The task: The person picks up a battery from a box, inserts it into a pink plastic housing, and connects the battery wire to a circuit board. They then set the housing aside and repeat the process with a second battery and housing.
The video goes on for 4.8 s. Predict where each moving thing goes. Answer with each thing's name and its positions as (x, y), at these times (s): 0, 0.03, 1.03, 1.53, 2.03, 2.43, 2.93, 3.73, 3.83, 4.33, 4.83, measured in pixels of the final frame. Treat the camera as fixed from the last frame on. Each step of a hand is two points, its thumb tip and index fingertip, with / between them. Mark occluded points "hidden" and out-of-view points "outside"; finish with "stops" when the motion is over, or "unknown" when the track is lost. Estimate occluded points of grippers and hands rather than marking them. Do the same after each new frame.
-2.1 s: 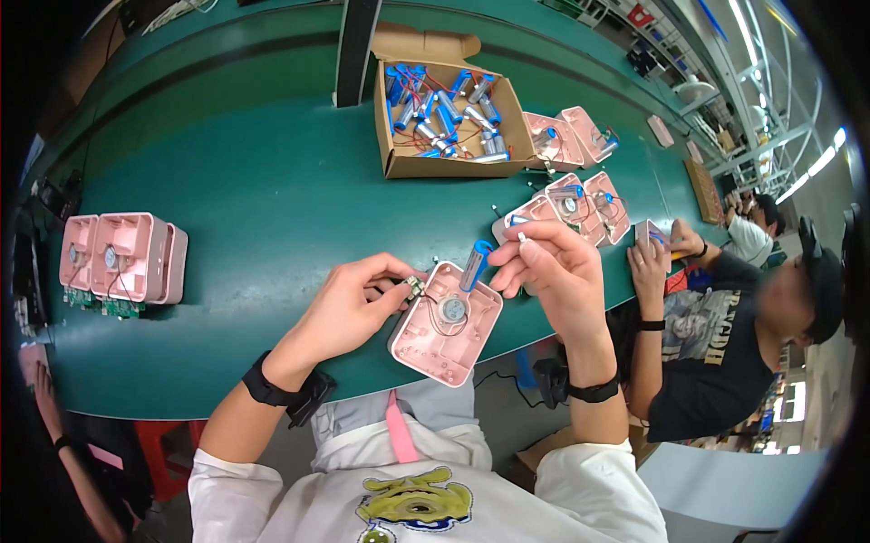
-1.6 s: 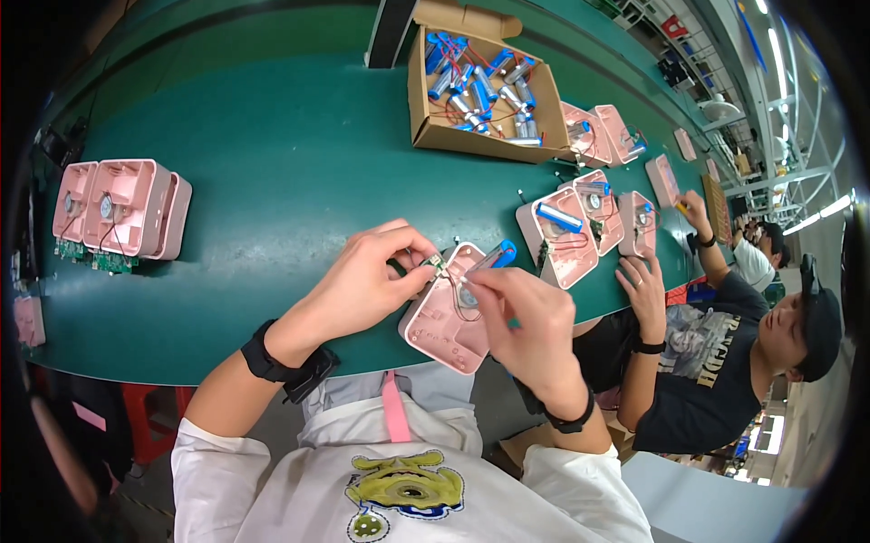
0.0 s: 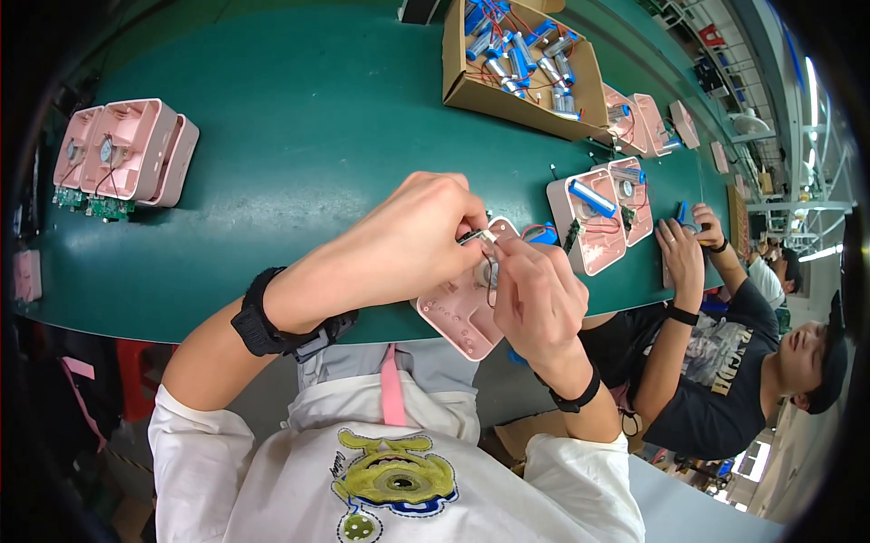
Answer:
pink housing with speaker and circuit board: (466, 299) (466, 299) (470, 307) (466, 301) (486, 263) (487, 241) (521, 214) (595, 213) (598, 212) (589, 206) (589, 206)
pink housing with speaker and circuit board: (129, 149) (129, 149) (129, 149) (129, 149) (129, 149) (129, 149) (129, 149) (129, 149) (129, 149) (209, 142) (278, 141)
pink housing with speaker and circuit board: (178, 163) (178, 163) (178, 163) (178, 163) (178, 163) (178, 163) (178, 163) (178, 163) (178, 163) (276, 171) (289, 167)
pink housing with speaker and circuit board: (76, 148) (76, 148) (76, 148) (76, 148) (76, 148) (76, 148) (76, 148) (67, 149) (66, 150) (129, 105) (189, 81)
blue and silver battery with wire: (541, 235) (541, 235) (525, 236) (540, 234) (562, 220) (545, 190) (545, 193) (595, 194) (597, 192) (580, 182) (580, 182)
left hand: (469, 245)/(467, 236) (470, 245)/(468, 236) (467, 252)/(488, 237) (475, 247)/(495, 228) (493, 264)/(501, 235) (485, 260)/(501, 235) (282, 189)/(290, 169) (51, 141)/(53, 147) (54, 141)/(64, 145) (112, 94)/(121, 98) (179, 60)/(184, 67)
right hand: (504, 255)/(506, 250) (504, 255)/(508, 252) (496, 254)/(516, 265) (503, 246)/(536, 252) (463, 324)/(531, 247) (521, 304)/(539, 256) (565, 261)/(579, 252) (626, 258)/(642, 236) (633, 267)/(651, 246) (467, 317)/(512, 242) (331, 257)/(384, 106)

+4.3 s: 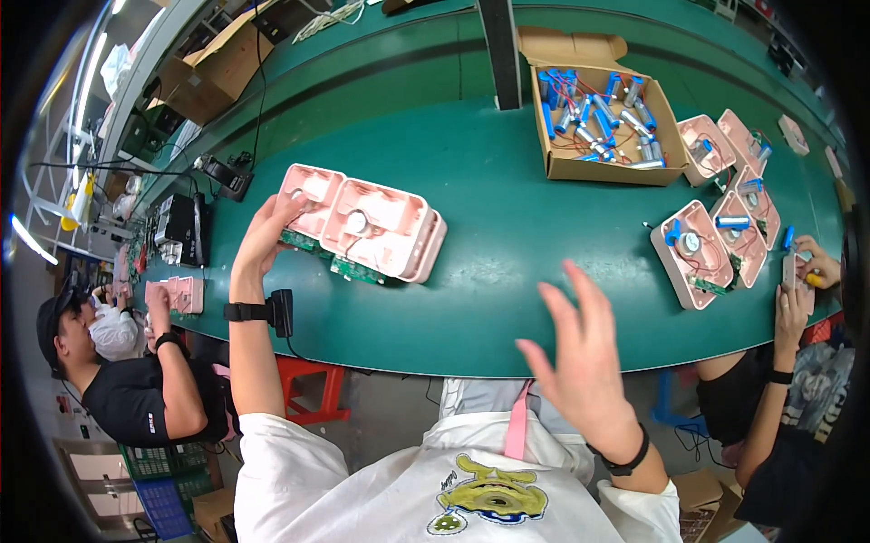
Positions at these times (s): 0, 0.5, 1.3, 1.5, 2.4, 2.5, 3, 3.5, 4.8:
pink housing with speaker and circuit board: (377, 228) (423, 237) (610, 293) (612, 295) (610, 292) (608, 293) stops
pink housing with speaker and circuit board: (310, 201) (355, 190) (364, 195) stops
left hand: (298, 197)/(302, 196) (347, 184)/(349, 182) (585, 307)/(573, 269) (582, 294)/(573, 264) (573, 279)/(573, 261) (571, 280)/(572, 262) (569, 282)/(565, 266) (569, 286)/(567, 270) (569, 292)/(570, 276)
right hand: (536, 341)/(549, 289) (453, 301)/(465, 223) (592, 347)/(641, 314) (612, 343)/(649, 309) (631, 275)/(629, 266) (629, 274)/(628, 265) (620, 278)/(621, 275) (586, 281)/(592, 277) (588, 281)/(589, 276)

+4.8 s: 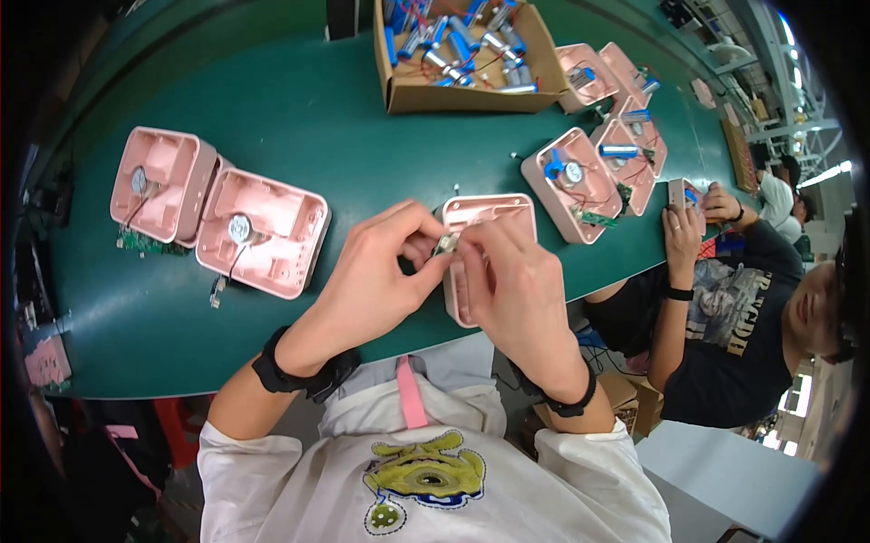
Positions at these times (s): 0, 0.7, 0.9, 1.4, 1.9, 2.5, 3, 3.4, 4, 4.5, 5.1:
pink housing with speaker and circuit board: (487, 251) (493, 255) (484, 268) (484, 262) (483, 268) (475, 271) (485, 270) (485, 257) (531, 214) (570, 180) (592, 181)
blue and silver battery with wire: hidden (506, 73) (473, 55) (494, 201) (460, 225) (460, 223) (471, 228) (489, 211) (524, 183) (577, 149) (585, 141)
left hand: (446, 262)/(444, 241) (450, 264)/(443, 241) (443, 267)/(438, 246) (436, 258)/(429, 243) (432, 264)/(429, 246) (427, 263)/(426, 249) (441, 269)/(438, 256) (443, 251)/(436, 234) (476, 261)/(485, 240) (463, 303)/(480, 278) (272, 291)/(263, 272)
right hand: (474, 246)/(475, 240) (502, 24)/(494, 34) outside (592, 112)/(581, 109) (481, 230)/(486, 230) (457, 264)/(457, 258) (471, 263)/(472, 264) (464, 294)/(472, 237) (516, 264)/(528, 203) (563, 223)/(586, 166) (563, 261)/(597, 201)

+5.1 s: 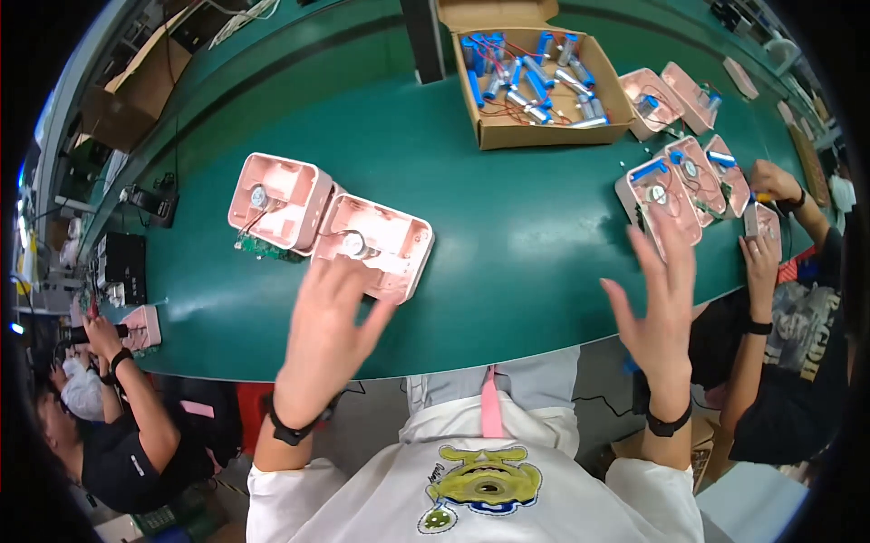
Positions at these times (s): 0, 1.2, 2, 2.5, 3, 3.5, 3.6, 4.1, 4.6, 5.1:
pink housing with speaker and circuit board: (374, 246) (516, 275) (537, 276) (523, 279) (520, 278) (520, 276) (519, 275) (540, 274) (537, 281) (534, 277)
blue and silver battery with wire: hidden hidden hidden hidden hidden hidden hidden hidden (526, 97) (537, 182)
left hand: (376, 292)/(371, 276) (469, 276)/(473, 243) (502, 246)/(500, 230) (500, 251)/(495, 235) (498, 256)/(496, 242) (504, 251)/(502, 234) (501, 255)/(498, 238) (497, 251)/(486, 234) (494, 262)/(487, 243) (490, 261)/(483, 247)
right hand: (612, 278)/(630, 223) (548, 200)/(536, 195) (576, 218)/(569, 211) (525, 252)/(528, 245) (521, 254)/(523, 250) (529, 242)/(529, 235) (533, 248)/(532, 241) (559, 106)/(560, 107) (548, 41)/(540, 45) (584, 111)/(565, 102)

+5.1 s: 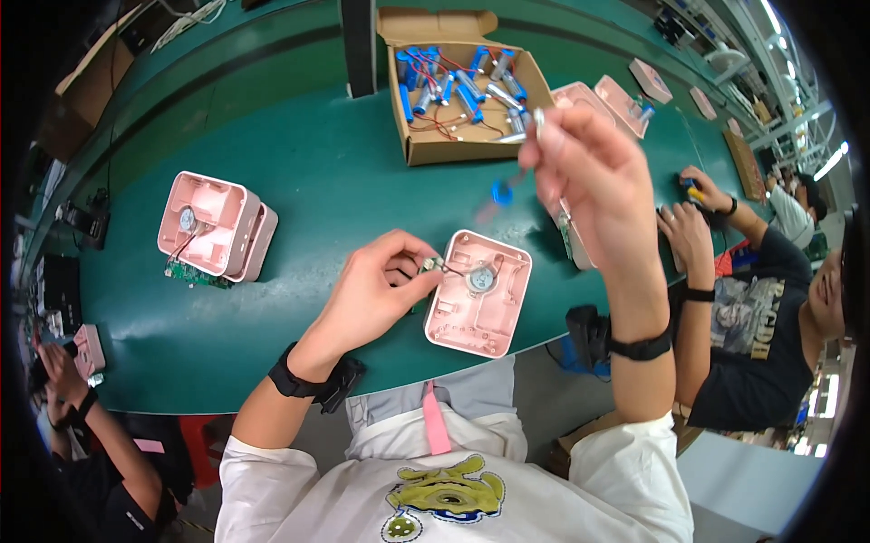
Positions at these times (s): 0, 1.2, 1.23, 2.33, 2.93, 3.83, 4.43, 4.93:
pink housing with speaker and circuit board: (478, 293) (464, 303) (464, 304) (517, 255) (575, 229) stops
pink housing with speaker and circuit board: (205, 223) (205, 223) (205, 223) (205, 223) (205, 223) (430, 309) (462, 298) (455, 301)
blue and silver battery with wire: (495, 201) (471, 253) (470, 252) (517, 227) (569, 202) (562, 198) stops
left hand: (436, 278)/(427, 264) (432, 281)/(439, 265) (431, 282)/(438, 266) (455, 281)/(461, 264) (146, 206)/(139, 197) (436, 266)/(427, 260) (446, 238)/(441, 223) (416, 308)/(411, 290)
right hand: (550, 132)/(530, 121) (457, 285)/(458, 285) (457, 286)/(457, 285) (498, 311)/(522, 245) (577, 280)/(587, 228) (456, 328)/(450, 307) (533, 259)/(516, 253) (534, 258)/(512, 258)

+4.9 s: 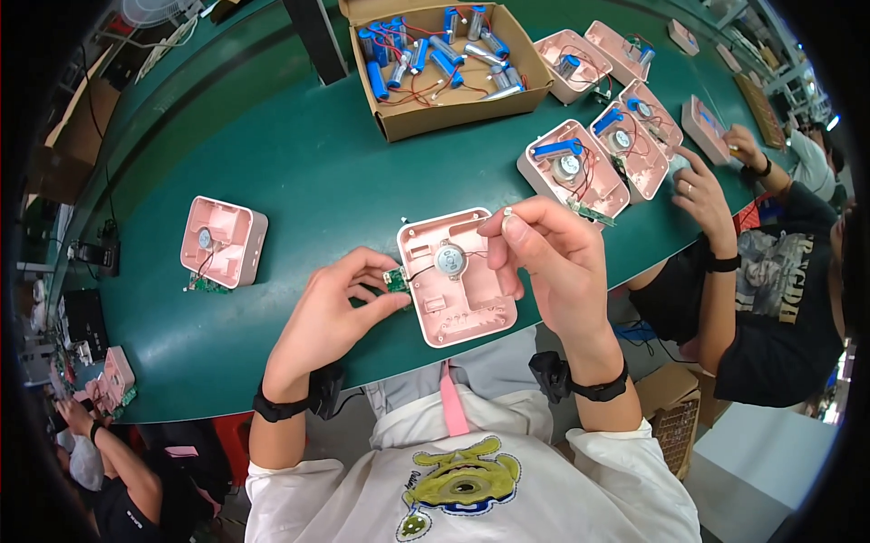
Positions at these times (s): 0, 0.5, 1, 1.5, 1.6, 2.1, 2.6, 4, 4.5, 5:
pink housing with speaker and circuit board: (457, 277) (464, 269) (468, 272) (467, 273) (470, 271) (473, 271) (469, 288) (467, 275) (467, 275) (474, 275)
blue and silver battery with wire: hidden hidden hidden hidden hidden hidden (464, 79) (423, 233) (437, 233) (439, 232)
left hand: (401, 294)/(394, 274) (418, 273)/(413, 249) (408, 277)/(412, 251) (404, 279)/(408, 260) (408, 277)/(410, 258) (406, 277)/(402, 257) (399, 293)/(401, 272) (402, 269)/(385, 265) (404, 271)/(390, 274) (405, 273)/(394, 271)
right hand: (509, 226)/(485, 229) (445, 263)/(449, 263) (436, 265)/(442, 266) (431, 265)/(436, 268) (433, 262)/(438, 265) (514, 64)/(504, 57) (488, 43)/(485, 39) (423, 270)/(425, 266) stops

